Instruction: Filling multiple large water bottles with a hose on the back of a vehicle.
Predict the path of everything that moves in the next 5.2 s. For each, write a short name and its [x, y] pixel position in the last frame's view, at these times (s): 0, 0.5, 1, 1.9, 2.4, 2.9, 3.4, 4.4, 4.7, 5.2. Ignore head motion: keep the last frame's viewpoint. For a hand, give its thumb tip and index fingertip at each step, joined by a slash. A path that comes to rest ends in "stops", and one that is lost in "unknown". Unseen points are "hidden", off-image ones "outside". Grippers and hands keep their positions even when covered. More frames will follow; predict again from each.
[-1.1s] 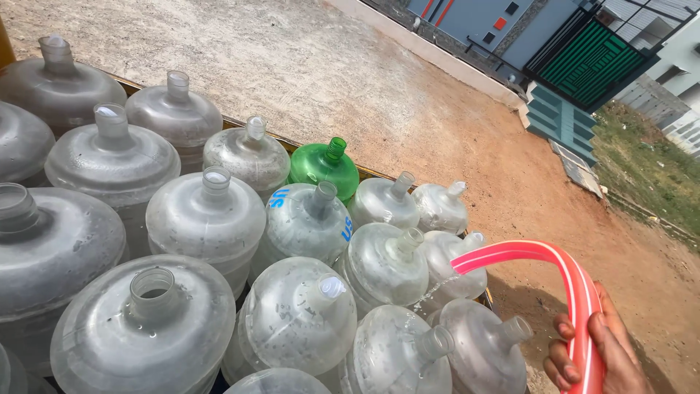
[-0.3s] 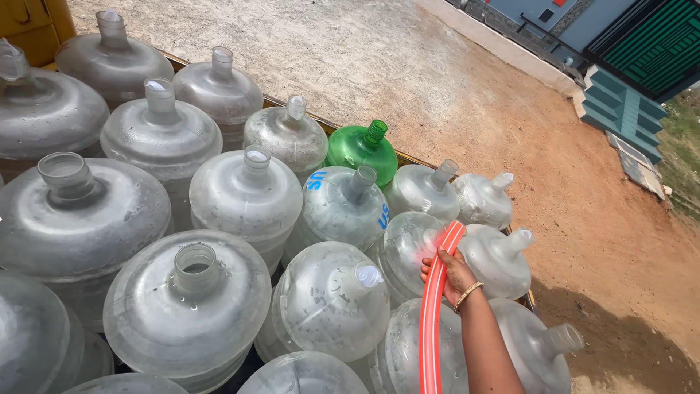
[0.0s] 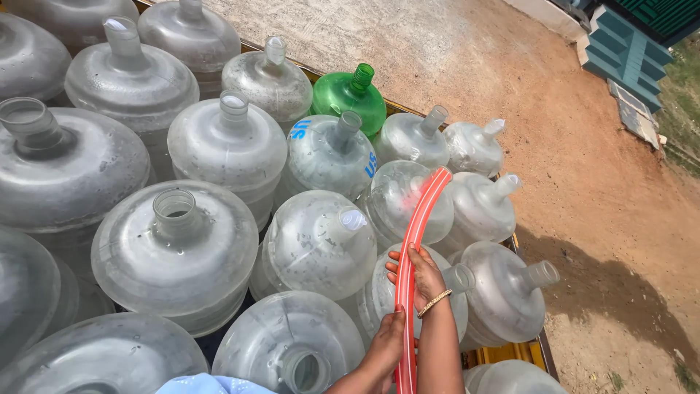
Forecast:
red hose with white stripes: [411, 243] [404, 245] [403, 250] [399, 237] [413, 263] [414, 253] [412, 245] [417, 242] [421, 243] [423, 243]
left hand: [399, 310]/[408, 319] [395, 294]/[403, 306] [402, 297]/[399, 301] [400, 301]/[398, 300] [419, 315]/[405, 324] [419, 314]/[406, 323] [413, 311]/[409, 320] [415, 308]/[412, 313] [421, 311]/[424, 314] [419, 309]/[425, 311]
right hand: [412, 243]/[406, 241] [408, 251]/[402, 246] [402, 254]/[402, 246] [397, 246]/[394, 245] [416, 259]/[409, 271] [416, 257]/[413, 263] [409, 255]/[407, 264] [412, 248]/[406, 258] [415, 249]/[408, 262] [416, 249]/[410, 262]

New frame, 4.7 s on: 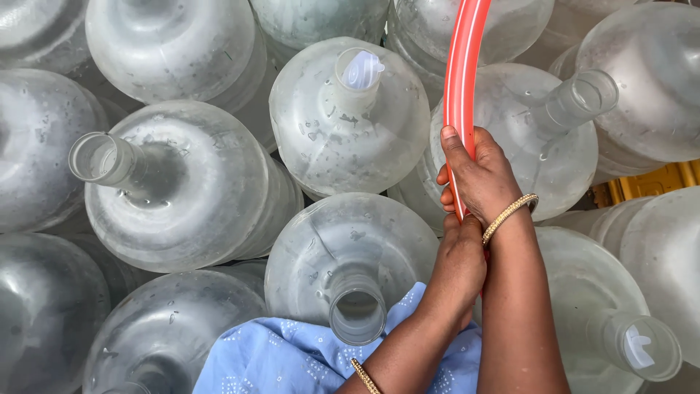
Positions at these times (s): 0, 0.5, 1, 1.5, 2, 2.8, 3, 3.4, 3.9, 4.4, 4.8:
red hose with white stripes: [458, 109] [462, 108] [459, 112] [457, 110] [460, 107] [472, 107] [474, 94] [475, 99] [470, 103] [467, 109] [467, 109]
left hand: [472, 216]/[482, 213] [469, 213]/[484, 210] [463, 209]/[478, 210] [506, 205]/[468, 204] [503, 205]/[479, 209] [474, 201]/[488, 215] [481, 200]/[491, 211] [482, 195]/[488, 209] [469, 191]/[491, 197] [455, 184]/[501, 185] [450, 189]/[499, 183]
right hand: [447, 125]/[444, 145] [448, 125]/[448, 144] [448, 122]/[443, 141] [444, 123]/[441, 144] [445, 119]/[445, 128] [363, 222]/[348, 208] [405, 133]/[407, 106] [443, 121]/[517, 79] [433, 135]/[506, 81] [427, 123]/[494, 75] [427, 122]/[493, 76]

